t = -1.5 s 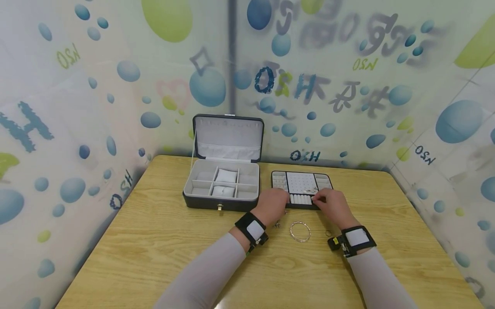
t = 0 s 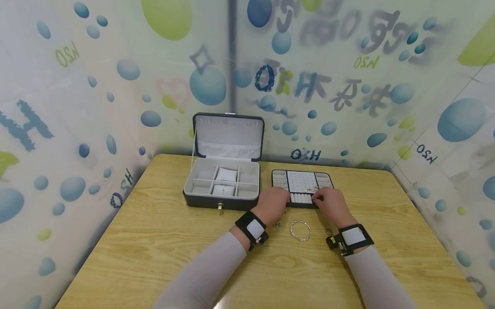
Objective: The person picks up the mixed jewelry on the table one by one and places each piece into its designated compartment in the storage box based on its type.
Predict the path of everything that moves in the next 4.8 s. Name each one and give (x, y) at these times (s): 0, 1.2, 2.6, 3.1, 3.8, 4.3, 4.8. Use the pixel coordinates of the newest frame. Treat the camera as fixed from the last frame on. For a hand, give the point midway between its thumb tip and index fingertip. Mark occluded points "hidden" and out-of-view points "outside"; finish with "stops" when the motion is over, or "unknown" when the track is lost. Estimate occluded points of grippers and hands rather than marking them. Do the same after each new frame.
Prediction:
right hand: (310, 199) (309, 199) (314, 201) (317, 214) (324, 229) (324, 223) (320, 226)

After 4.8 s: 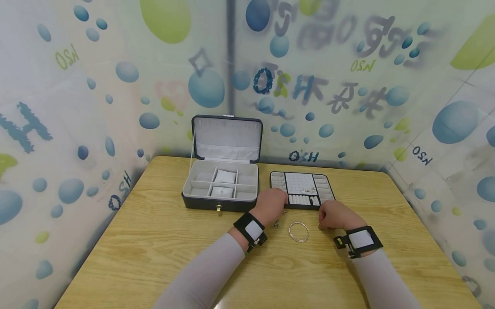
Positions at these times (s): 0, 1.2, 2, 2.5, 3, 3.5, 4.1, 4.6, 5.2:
right hand: (318, 227) (312, 222) (313, 204) (315, 199) stops

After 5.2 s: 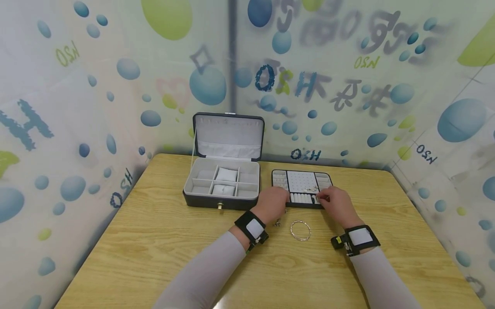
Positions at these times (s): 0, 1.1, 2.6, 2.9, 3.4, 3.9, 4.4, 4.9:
right hand: (314, 199) (314, 200) (315, 200) (314, 201) (315, 198) (305, 210) (295, 226) (290, 232)

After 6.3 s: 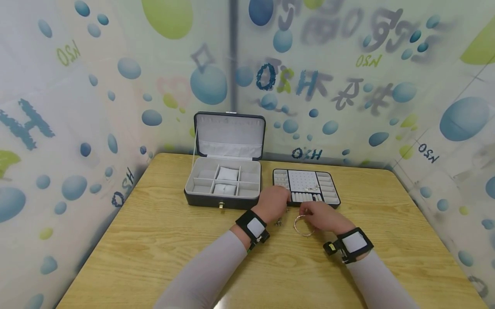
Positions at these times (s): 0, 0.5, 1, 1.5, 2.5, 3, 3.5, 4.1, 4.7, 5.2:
silver bangle: (304, 226) (307, 221) (311, 209) (312, 203) (304, 198) (300, 198) (298, 197) (293, 197) (272, 185) (258, 180)
left hand: (281, 203) (281, 204) (282, 203) (293, 199) (294, 194) (290, 192) (289, 190) (286, 190) (267, 177) (252, 173)
right hand: (298, 217) (302, 212) (309, 201) (311, 195) (304, 191) (301, 191) (299, 192) (295, 193) (287, 200) (276, 202)

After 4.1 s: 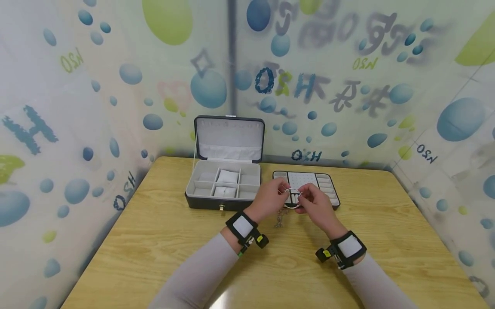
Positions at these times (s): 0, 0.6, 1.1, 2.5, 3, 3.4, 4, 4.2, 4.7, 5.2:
silver bangle: (292, 198) (272, 187) (258, 182) (246, 187) (249, 191) stops
left hand: (285, 191) (266, 179) (252, 175) (243, 180) (245, 184) (246, 185) stops
right hand: (295, 194) (286, 201) (276, 203) (257, 191) stops

